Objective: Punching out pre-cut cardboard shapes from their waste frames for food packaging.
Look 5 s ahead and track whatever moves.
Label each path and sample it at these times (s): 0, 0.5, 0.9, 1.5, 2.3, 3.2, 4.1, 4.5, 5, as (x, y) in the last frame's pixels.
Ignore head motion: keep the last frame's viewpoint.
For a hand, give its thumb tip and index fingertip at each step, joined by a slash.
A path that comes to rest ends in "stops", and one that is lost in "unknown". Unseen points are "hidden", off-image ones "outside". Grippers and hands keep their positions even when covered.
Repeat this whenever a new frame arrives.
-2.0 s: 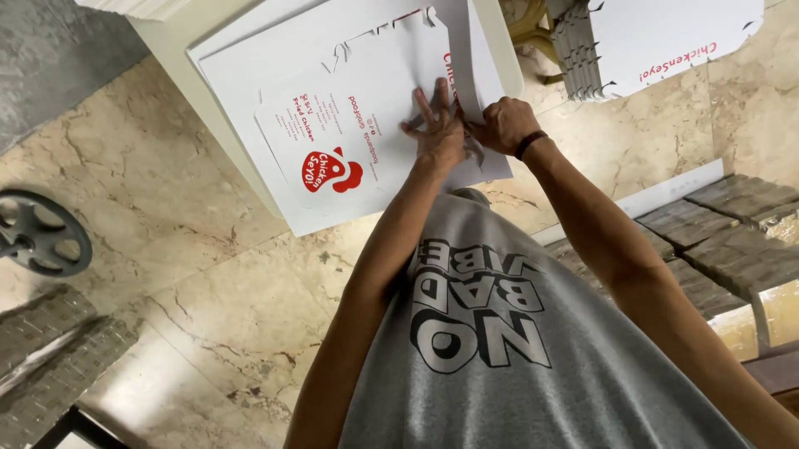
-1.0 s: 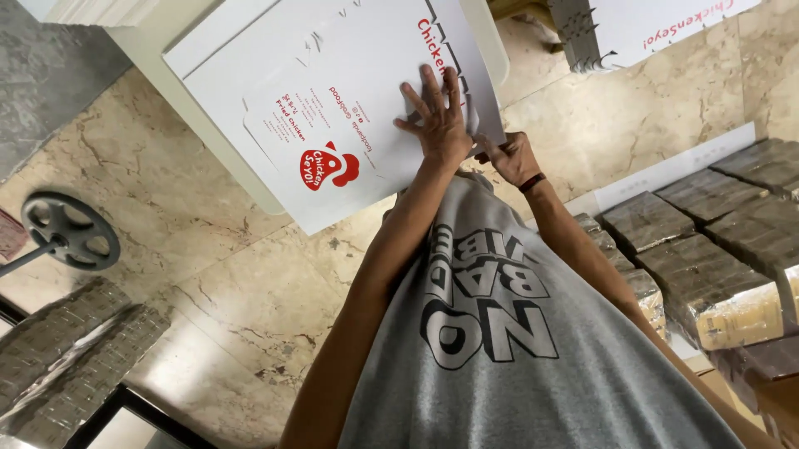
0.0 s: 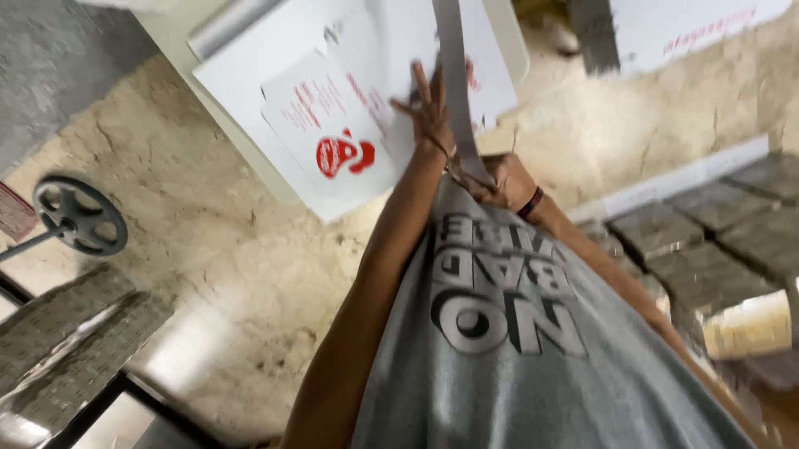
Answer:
die-cut ChickenSeyo box blank: (377, 85) (381, 96) (376, 106) (380, 105) (386, 111) (385, 109) (385, 107) (377, 95) (381, 92)
white cardboard waste frame: (362, 87) (364, 98) (360, 110) (372, 108) (370, 112) (372, 109) (367, 109) (364, 94) (370, 84)
left hand: (435, 133)/(466, 73) (408, 157)/(415, 107) (396, 159)/(406, 107) (389, 154)/(408, 105) (389, 155)/(413, 106) (387, 153)/(412, 105) (391, 154)/(414, 101) (355, 162)/(332, 128) (309, 176)/(274, 180)
right hand: (458, 179)/(481, 189) (479, 137)/(468, 160) (408, 160)/(410, 186) (410, 165)/(420, 193) (415, 163)/(417, 182) (418, 166)/(413, 178) (410, 166)/(403, 188) (420, 185)/(425, 193) (465, 61)/(488, 29)

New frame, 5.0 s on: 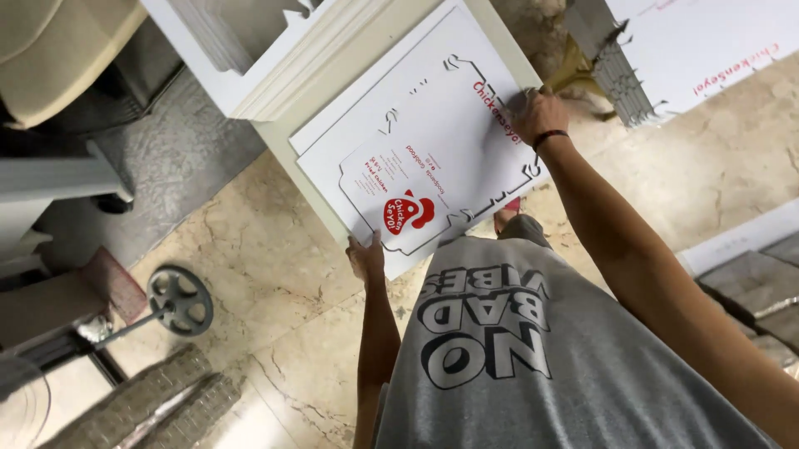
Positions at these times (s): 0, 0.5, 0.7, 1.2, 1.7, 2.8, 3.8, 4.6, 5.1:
die-cut ChickenSeyo box blank: (439, 156) (439, 165) (437, 162) (434, 163) (432, 151) (432, 151) (432, 151) (443, 165) (501, 136)
white cardboard waste frame: (431, 150) (428, 154) (429, 153) (423, 152) (414, 140) outside (248, 11) stops
left hand: (380, 231)/(350, 238) (378, 235)/(353, 241) (385, 241)/(356, 248) (383, 240)/(356, 243) (363, 241)/(323, 245) (190, 45)/(139, 50) (289, 114)/(238, 84) (380, 223)/(372, 206) (393, 175)/(389, 158)
right hand: (511, 122)/(527, 95) (509, 116)/(527, 103) (511, 109)/(526, 99) (507, 114)/(523, 85) (514, 77)/(525, 58) unknown

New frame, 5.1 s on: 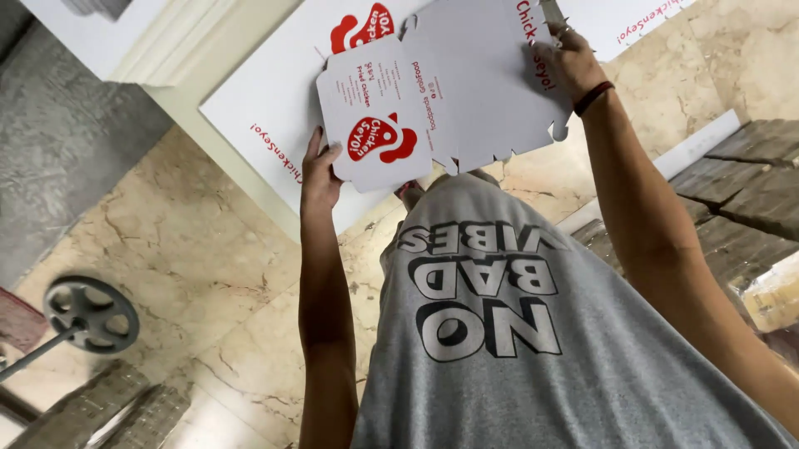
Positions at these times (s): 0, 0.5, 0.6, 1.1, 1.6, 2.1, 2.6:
die-cut ChickenSeyo box blank: (443, 94) (440, 57) (434, 54) (416, 67) (416, 69) (407, 75) (400, 93)
left hand: (330, 146)/(322, 128) (324, 181)/(361, 111) (352, 173)/(392, 127) (446, 102)/(465, 112) (456, 109)/(459, 105) (449, 119)/(450, 114) (427, 146)/(426, 142)
right hand: (534, 46)/(537, 31) (516, 0)/outside (511, 2)/outside (558, 52)/(535, 75) (491, 118)/(492, 121) (527, 185)/(527, 183) outside

